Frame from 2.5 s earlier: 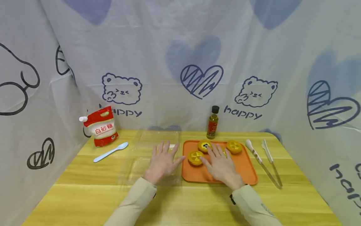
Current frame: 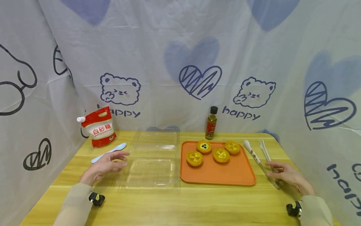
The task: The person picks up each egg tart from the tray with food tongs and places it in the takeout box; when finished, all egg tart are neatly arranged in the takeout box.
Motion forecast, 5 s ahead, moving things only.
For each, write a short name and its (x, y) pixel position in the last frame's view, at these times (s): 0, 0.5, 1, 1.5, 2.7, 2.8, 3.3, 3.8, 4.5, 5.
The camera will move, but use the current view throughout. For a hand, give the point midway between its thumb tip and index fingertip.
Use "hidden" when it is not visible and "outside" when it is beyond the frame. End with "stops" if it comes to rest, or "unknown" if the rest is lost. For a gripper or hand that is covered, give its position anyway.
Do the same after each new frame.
white-tipped metal tongs: (263, 162) (263, 163) (264, 161) (266, 154) (254, 155) (254, 156) (254, 157) (252, 157) (252, 155) (247, 153)
right hand: (261, 166) (258, 167) (262, 163) (262, 159) (254, 157) (254, 158) (254, 161) (252, 160) (253, 158) (247, 156)

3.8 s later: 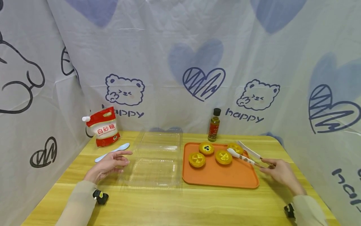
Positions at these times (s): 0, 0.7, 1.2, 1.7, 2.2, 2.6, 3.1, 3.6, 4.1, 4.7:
white-tipped metal tongs: (255, 159) (256, 157) (251, 155) (242, 154) (235, 155) (228, 155) (219, 157) (210, 158) (203, 158) (193, 158)
egg tart with yellow fruit pieces: (236, 149) (237, 148) (231, 144) (221, 142) (213, 145) (207, 147) (197, 149) (188, 150) (180, 149) (169, 151)
right hand: (255, 162) (256, 160) (250, 158) (242, 156) (237, 156) (231, 158) (223, 159) (214, 159) (207, 159) (197, 159)

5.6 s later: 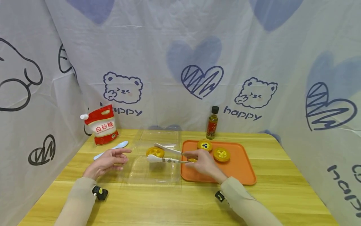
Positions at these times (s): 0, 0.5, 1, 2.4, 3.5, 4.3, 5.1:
white-tipped metal tongs: (179, 157) (172, 159) (168, 159) (168, 158) (173, 155) (194, 155) (213, 155)
egg tart with yellow fruit pieces: (155, 153) (148, 157) (144, 159) (141, 160) stops
right hand: (182, 157) (175, 157) (171, 157) (170, 156) (176, 153) (197, 155) (215, 155)

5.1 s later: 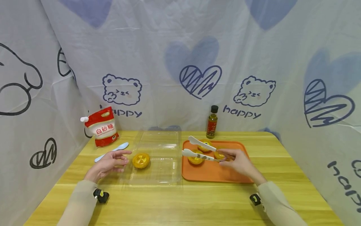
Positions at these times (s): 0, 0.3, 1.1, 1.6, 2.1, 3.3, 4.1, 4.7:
white-tipped metal tongs: (213, 154) (221, 154) (236, 155) (243, 156) (243, 159) (242, 158) (229, 154) (215, 154)
egg tart with yellow fruit pieces: (221, 154) (221, 154) (221, 154) (221, 154) (221, 154) (220, 151) (205, 145) (192, 147)
right hand: (215, 154) (223, 154) (237, 155) (244, 156) (245, 159) (243, 158) (230, 155) (218, 154)

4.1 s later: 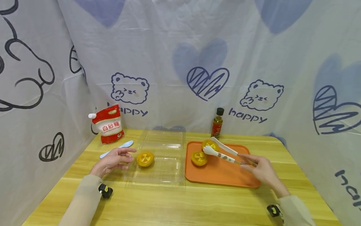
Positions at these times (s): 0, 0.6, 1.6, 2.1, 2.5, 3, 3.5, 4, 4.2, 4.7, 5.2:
white-tipped metal tongs: (234, 157) (220, 157) (199, 160) (192, 163) (189, 164) (185, 167) (180, 168) (179, 168) (178, 168) (179, 168) (183, 167)
egg tart with yellow fruit pieces: (210, 147) (197, 148) (174, 153) (167, 158) (165, 160) (160, 165) (156, 168) (155, 169) stops
right hand: (235, 158) (222, 157) (203, 160) (196, 164) (194, 165) (190, 166) (185, 167) (182, 166) (181, 166) (182, 165) (186, 164)

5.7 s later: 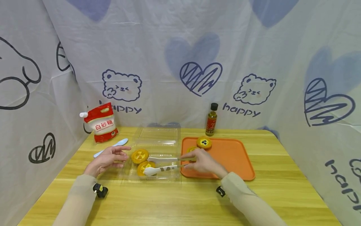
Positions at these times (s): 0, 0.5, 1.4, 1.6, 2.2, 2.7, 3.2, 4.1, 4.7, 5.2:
white-tipped metal tongs: (176, 163) (173, 164) (172, 164) (171, 164) (175, 163) (185, 160) (194, 158) (209, 155) (217, 157) (221, 157)
right hand: (180, 160) (178, 161) (177, 161) (176, 161) (179, 160) (188, 159) (197, 157) (212, 155) (219, 157) (223, 157)

